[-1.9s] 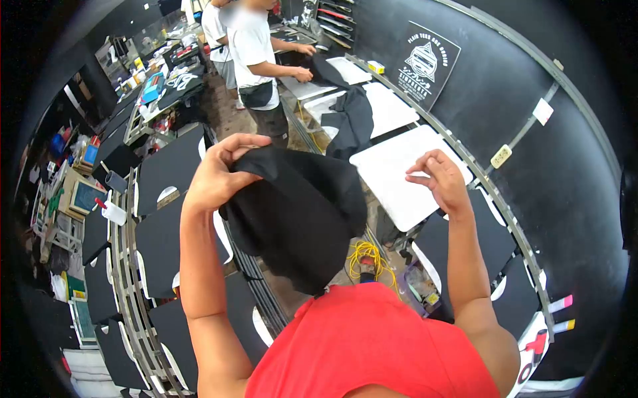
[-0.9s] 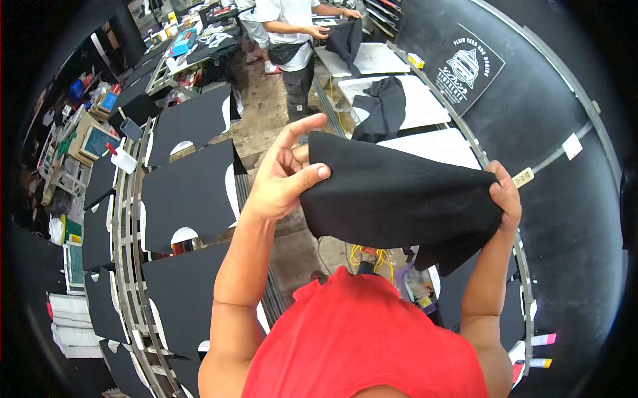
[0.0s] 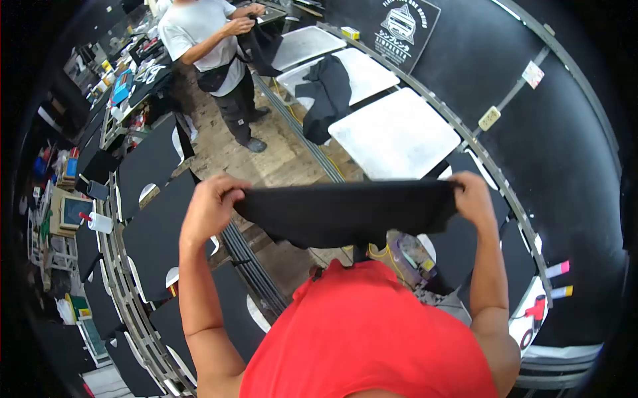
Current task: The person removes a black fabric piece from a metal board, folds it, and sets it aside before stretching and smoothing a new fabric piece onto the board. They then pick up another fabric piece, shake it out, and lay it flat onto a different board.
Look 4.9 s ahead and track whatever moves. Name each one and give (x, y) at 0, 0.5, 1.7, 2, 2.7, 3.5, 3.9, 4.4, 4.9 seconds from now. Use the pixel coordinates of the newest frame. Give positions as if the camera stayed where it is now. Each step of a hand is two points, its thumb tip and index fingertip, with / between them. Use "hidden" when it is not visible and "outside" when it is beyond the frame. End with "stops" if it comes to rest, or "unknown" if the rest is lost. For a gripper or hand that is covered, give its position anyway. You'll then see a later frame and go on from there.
black fabric shirt panel: (347, 212) (345, 188) (359, 216) (375, 200) (409, 126) (417, 90) (399, 109) (413, 118) (418, 127)
left hand: (238, 192)/(245, 183) (200, 168)/(201, 166) (138, 214)/(143, 195) (155, 206)/(152, 202) (270, 83)/(273, 79) (368, 113)/(363, 109) (375, 161)/(373, 157) (389, 181)/(387, 178) (403, 193)/(399, 191)
right hand: (459, 186)/(451, 177) (477, 158)/(475, 143) (499, 170)/(496, 188) (498, 177)/(496, 185) (485, 68)/(478, 68) (460, 70)/(455, 66) (446, 111)/(442, 106) (461, 117)/(458, 115) (469, 128)/(466, 125)

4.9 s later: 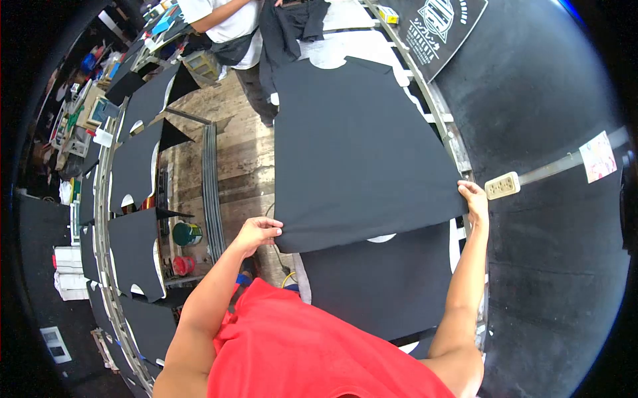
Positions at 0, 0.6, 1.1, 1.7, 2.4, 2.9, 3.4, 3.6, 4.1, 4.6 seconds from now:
black fabric shirt panel: (359, 154) (359, 161) (361, 167) (363, 175) (365, 188) (366, 195) (366, 198) stops
left hand: (280, 228)/(280, 223) (276, 238)/(277, 233) (279, 246)/(281, 243) (280, 261)/(282, 257) (283, 281)/(284, 276) (285, 288)/(286, 284) (285, 293)/(287, 290) (285, 294)/(286, 291) (286, 298)/(287, 295) (286, 301)/(288, 297)
right hand: (459, 185)/(459, 180) (461, 199)/(461, 193) (466, 209)/(467, 202) (469, 221)/(469, 215) (473, 236)/(474, 231) (473, 244)/(474, 239) (474, 249)/(475, 246) (473, 252)/(474, 249) stops

